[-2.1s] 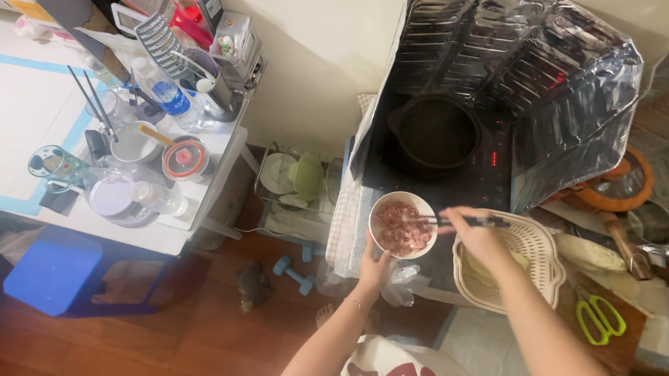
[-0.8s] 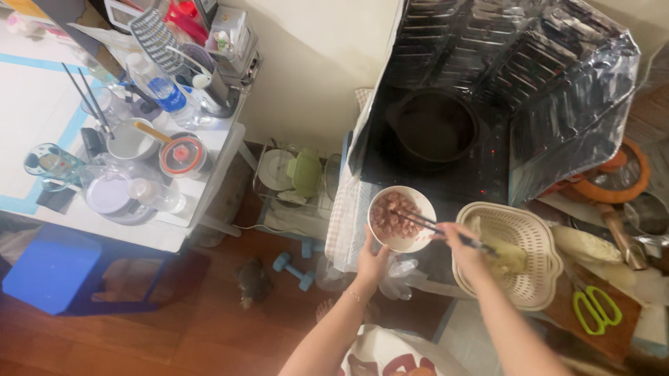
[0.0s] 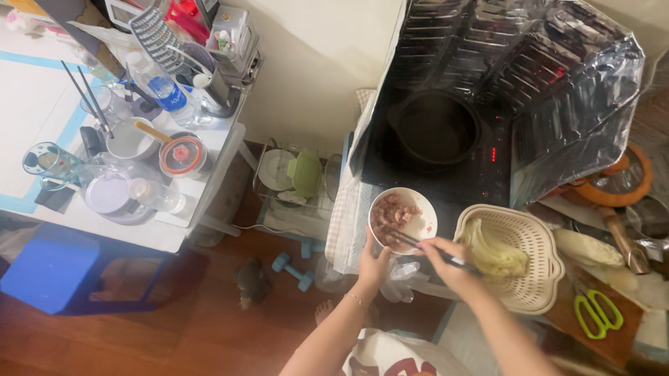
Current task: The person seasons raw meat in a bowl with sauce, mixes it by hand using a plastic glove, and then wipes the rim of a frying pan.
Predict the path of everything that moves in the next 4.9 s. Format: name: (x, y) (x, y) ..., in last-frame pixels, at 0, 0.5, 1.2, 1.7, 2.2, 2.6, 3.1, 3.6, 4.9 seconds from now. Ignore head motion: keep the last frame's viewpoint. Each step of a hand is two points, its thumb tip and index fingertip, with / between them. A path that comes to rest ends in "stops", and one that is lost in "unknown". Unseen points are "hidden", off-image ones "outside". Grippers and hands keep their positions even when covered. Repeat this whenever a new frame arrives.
pair of black chopsticks: (435, 252) (432, 237) (480, 249) (522, 266) (640, 298) (572, 278) (625, 296) (591, 279) (591, 279)
clear plastic glove: (400, 280) (400, 280) (400, 280) (400, 280) (400, 280) (414, 296) (504, 299) (490, 240) (478, 246)
left hand: (389, 251)/(368, 228) (387, 250)/(366, 227) (385, 251)/(363, 228) (379, 250)/(360, 232) (346, 249)/(351, 254) (360, 257)/(357, 253) (414, 258)/(407, 234) (395, 220)/(403, 226) (403, 235)/(416, 222)
right hand: (424, 246)/(420, 244) (417, 236)/(416, 231) (452, 243)/(444, 240) (485, 260)/(475, 258) (522, 269)/(519, 262) (496, 271)/(491, 259) (526, 255)/(527, 238) (467, 220)/(462, 216) (472, 208)/(466, 203)

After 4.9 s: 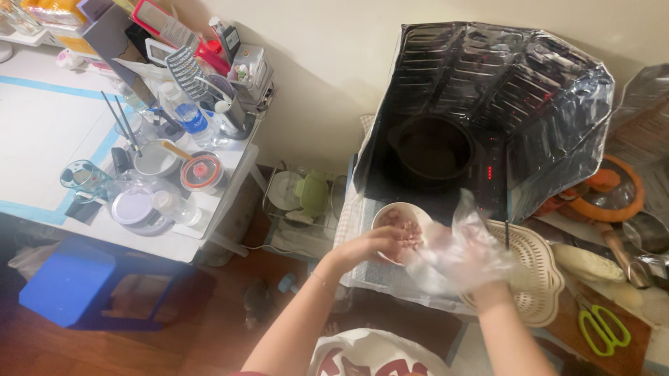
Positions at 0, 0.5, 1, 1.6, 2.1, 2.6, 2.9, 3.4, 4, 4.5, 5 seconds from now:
clear plastic glove: (458, 254) (429, 260) (427, 254) (424, 221) (438, 223) (438, 205) (464, 214) (470, 220) (462, 210) (457, 213) (429, 210)
left hand: (394, 247)/(408, 236) (416, 237)/(419, 229) (410, 240)/(411, 226) (452, 263)/(437, 257) (421, 238)/(417, 236) (461, 284)/(464, 280) (454, 285)/(460, 282) (459, 278)/(476, 268) (460, 282)/(462, 265) (476, 320)/(488, 303) (474, 325)/(483, 308)
right hand: (464, 226)/(458, 221) (459, 226)/(448, 213) (459, 236)/(451, 233) (447, 246)/(448, 250) (465, 260)/(487, 266) (456, 254)/(449, 237) (498, 231)/(447, 218) (464, 231)/(466, 217) (465, 207)/(461, 195) (502, 214)/(457, 193) (433, 197)/(438, 188)

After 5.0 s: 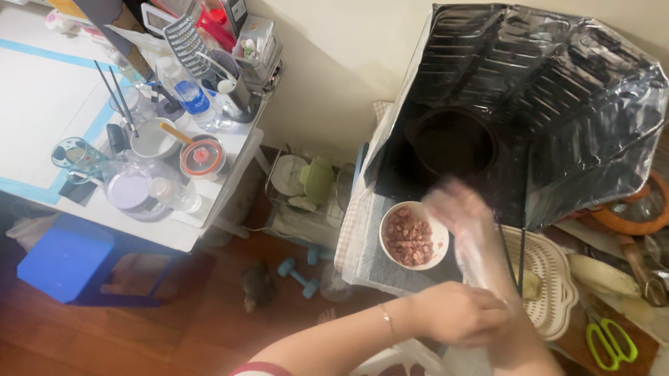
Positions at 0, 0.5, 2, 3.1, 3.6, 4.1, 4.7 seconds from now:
clear plastic glove: (465, 228) (425, 253) (441, 257) (420, 247) (425, 274) (434, 265) (433, 275)
left hand: (488, 341)/(499, 323) (367, 246)/(361, 241) (470, 324)/(446, 295) (386, 262)/(373, 251) (380, 257)/(373, 239) (380, 254)/(376, 240) (380, 251)/(376, 238)
right hand: (455, 199)/(459, 187) (402, 243)/(402, 232) (452, 216)/(421, 224) (395, 243)/(394, 235) (393, 262)/(389, 260) (395, 246)/(387, 240) (387, 260)/(381, 253)

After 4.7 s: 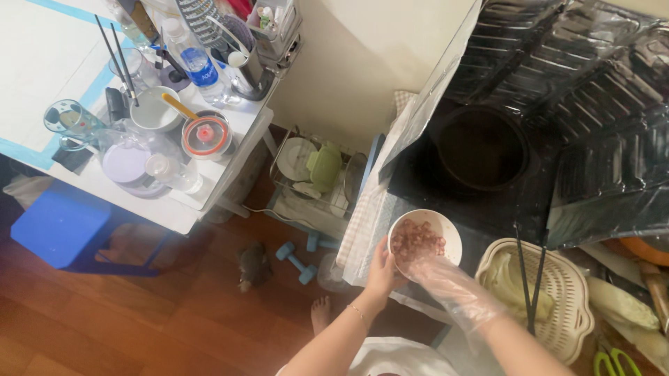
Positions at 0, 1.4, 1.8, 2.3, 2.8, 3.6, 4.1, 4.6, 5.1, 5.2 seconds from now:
clear plastic glove: (450, 286) (451, 272) (473, 280) (452, 286) (447, 267) (457, 261) (440, 274) (459, 270) (438, 282) (442, 284)
left hand: (393, 253)/(388, 238) (388, 251)/(383, 224) (394, 249)/(381, 217) (391, 256)/(385, 224) (393, 251)/(386, 236) stops
right hand: (401, 264)/(394, 257) (426, 272)/(398, 257) (433, 272)/(423, 271) (418, 269)/(416, 271) (429, 239)/(427, 240) (431, 220)/(426, 246) (404, 249)/(397, 250) (424, 235)/(418, 248) (403, 255)/(398, 253) (401, 259)/(396, 248)

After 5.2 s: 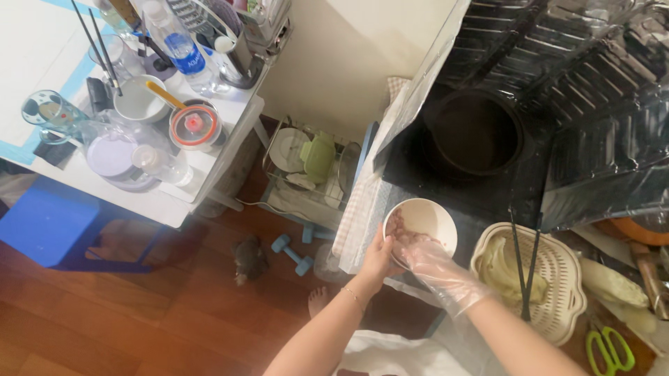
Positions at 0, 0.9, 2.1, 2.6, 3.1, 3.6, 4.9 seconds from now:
clear plastic glove: (440, 270) (456, 255) (446, 259) (452, 243) (459, 241) (456, 242) (451, 252)
right hand: (398, 247)/(393, 236) (420, 250)/(413, 247) (420, 259)/(392, 245) (405, 245)/(402, 248) (414, 234)/(410, 237) (425, 214)/(423, 223) (412, 243)/(405, 243)

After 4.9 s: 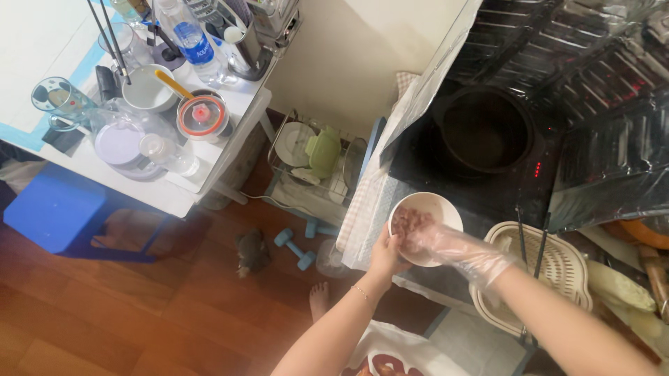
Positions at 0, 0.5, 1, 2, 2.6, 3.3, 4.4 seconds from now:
clear plastic glove: (455, 250) (470, 248) (460, 247) (448, 259) (457, 243) (461, 239) (460, 268)
left hand: (396, 237)/(394, 221) (397, 237)/(392, 222) (397, 239)/(390, 225) (399, 244)/(394, 234) (397, 246)/(391, 235) (394, 241)/(390, 228) (392, 235)/(388, 223)
right hand: (416, 240)/(409, 240) (420, 230)/(412, 240) (416, 231)/(411, 220) (414, 222)/(407, 230) (422, 216)/(412, 216) (421, 218)/(410, 218) (419, 247)/(410, 241)

